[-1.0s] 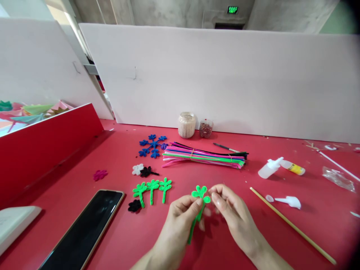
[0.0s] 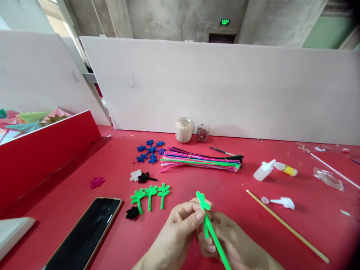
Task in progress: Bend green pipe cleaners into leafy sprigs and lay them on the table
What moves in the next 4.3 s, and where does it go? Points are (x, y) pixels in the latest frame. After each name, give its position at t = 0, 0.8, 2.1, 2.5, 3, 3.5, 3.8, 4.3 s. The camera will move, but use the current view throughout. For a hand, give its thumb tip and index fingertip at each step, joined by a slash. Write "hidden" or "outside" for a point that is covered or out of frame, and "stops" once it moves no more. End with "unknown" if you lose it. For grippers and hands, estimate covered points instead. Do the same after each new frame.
green pipe cleaner sprig: (206, 216) (203, 210) (211, 218) (204, 208) (206, 208) (201, 209) (200, 209) (202, 211)
left hand: (204, 211)/(210, 211) (202, 206)/(204, 216) (207, 214)/(215, 228) (204, 208)/(208, 217) (199, 206)/(208, 216) (205, 205)/(210, 216) (204, 205)/(210, 212) (204, 206)/(211, 224)
right hand: (207, 219)/(207, 232) (205, 215)/(208, 231) (212, 211)/(214, 217) (210, 209)/(215, 220) (212, 212)/(211, 222) (212, 219)/(215, 226) (214, 217)/(215, 223) (215, 217)/(213, 224)

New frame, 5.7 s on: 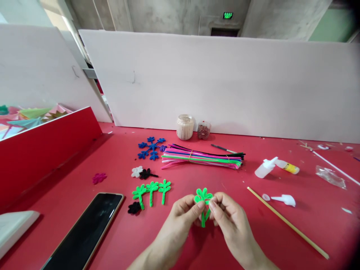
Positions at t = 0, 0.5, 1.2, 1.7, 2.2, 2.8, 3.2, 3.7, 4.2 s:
green pipe cleaner sprig: (204, 204) (204, 204) (199, 201) (203, 204) (205, 205) (208, 209) (210, 214) (204, 205) (204, 207)
left hand: (205, 203)/(208, 212) (211, 205)/(213, 211) (204, 200)/(206, 214) (207, 205)/(212, 210) (210, 208)/(211, 219) (217, 215)/(215, 230) (216, 212)/(216, 225) (211, 206)/(211, 224) (213, 208)/(211, 226)
right hand: (211, 204)/(213, 216) (211, 201)/(211, 210) (213, 199)/(212, 209) (210, 205)/(210, 214) (214, 201)/(211, 205) (210, 202)/(213, 213) stops

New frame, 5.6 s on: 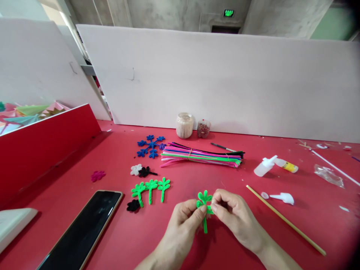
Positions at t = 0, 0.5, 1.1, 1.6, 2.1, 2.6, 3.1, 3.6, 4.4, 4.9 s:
green pipe cleaner sprig: (205, 206) (203, 204) (204, 204) (203, 203) (203, 204) (204, 204) (204, 204) (204, 204) (201, 204) (207, 216)
left hand: (208, 207)/(209, 220) (206, 204)/(206, 222) (207, 205)/(207, 221) (207, 205)/(208, 219) (206, 204)/(206, 220) (206, 205)/(208, 218) (208, 206)/(209, 223) (210, 205)/(212, 219) (205, 203)/(203, 219) (213, 216)/(208, 235)
right hand: (212, 202)/(218, 214) (210, 205)/(213, 214) (211, 203)/(214, 214) (211, 202)/(214, 211) (220, 199)/(216, 198) (215, 210)/(210, 209) (214, 206)/(212, 208) (214, 201)/(218, 214) (215, 208)/(205, 204) (221, 221)/(211, 221)

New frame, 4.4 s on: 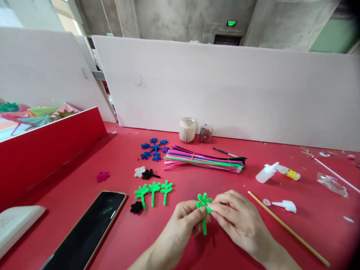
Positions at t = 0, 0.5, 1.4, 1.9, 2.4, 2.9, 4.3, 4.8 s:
green pipe cleaner sprig: (204, 208) (210, 219) (207, 213) (214, 216) (203, 203) (206, 210) stops
left hand: (208, 207)/(206, 223) (216, 220)/(211, 239) (213, 212)/(210, 231) (216, 223)/(208, 240) (209, 203)/(210, 217) (211, 211)/(212, 227) (214, 215)/(208, 228) unknown
right hand: (218, 212)/(208, 208) (224, 226)/(214, 225) (221, 220)/(214, 218) (217, 220)/(221, 231) (214, 197)/(210, 206) (211, 203)/(211, 210) (207, 206)/(213, 219) unknown

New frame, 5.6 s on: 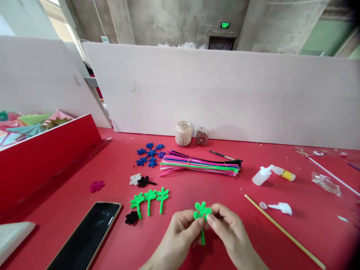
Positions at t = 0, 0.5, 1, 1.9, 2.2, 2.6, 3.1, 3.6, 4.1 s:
green pipe cleaner sprig: (202, 216) (203, 222) (198, 225) (199, 213) (199, 213) (199, 213) (197, 212) (198, 214) (202, 217)
left hand: (208, 217)/(209, 233) (210, 221)/(212, 226) (203, 215)/(201, 221) (201, 213)/(201, 227) (200, 214)/(203, 222) (200, 212)/(203, 226) (202, 212)/(203, 226) (203, 210)/(208, 230) (203, 217)/(207, 233)
right hand: (209, 214)/(211, 226) (208, 218)/(214, 228) (205, 220)/(211, 231) (201, 228)/(200, 240) (204, 225)/(211, 239) (203, 227)/(208, 238) (204, 230)/(210, 238) (204, 222)/(202, 238) (204, 225)/(206, 240)

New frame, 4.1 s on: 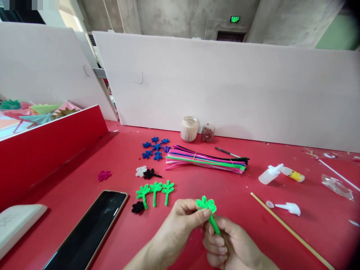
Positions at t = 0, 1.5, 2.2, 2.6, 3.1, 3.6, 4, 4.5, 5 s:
green pipe cleaner sprig: (209, 210) (206, 217) (203, 212) (206, 218) (205, 217) (207, 217) (205, 214) (209, 221) (202, 217)
left hand: (210, 210)/(214, 226) (215, 216)/(216, 242) (209, 208)/(207, 225) (214, 217)/(209, 232) (217, 217)/(201, 231) (217, 216)/(217, 236) (215, 213)/(204, 229) (217, 218)/(219, 241) (216, 219)/(199, 234)
right hand: (210, 218)/(212, 232) (212, 225)/(215, 236) (212, 212)/(214, 233) (219, 222)/(219, 248) (211, 225)/(221, 238) (220, 207)/(217, 223) (213, 224)/(220, 237) (221, 214)/(217, 234) (214, 231)/(217, 243)

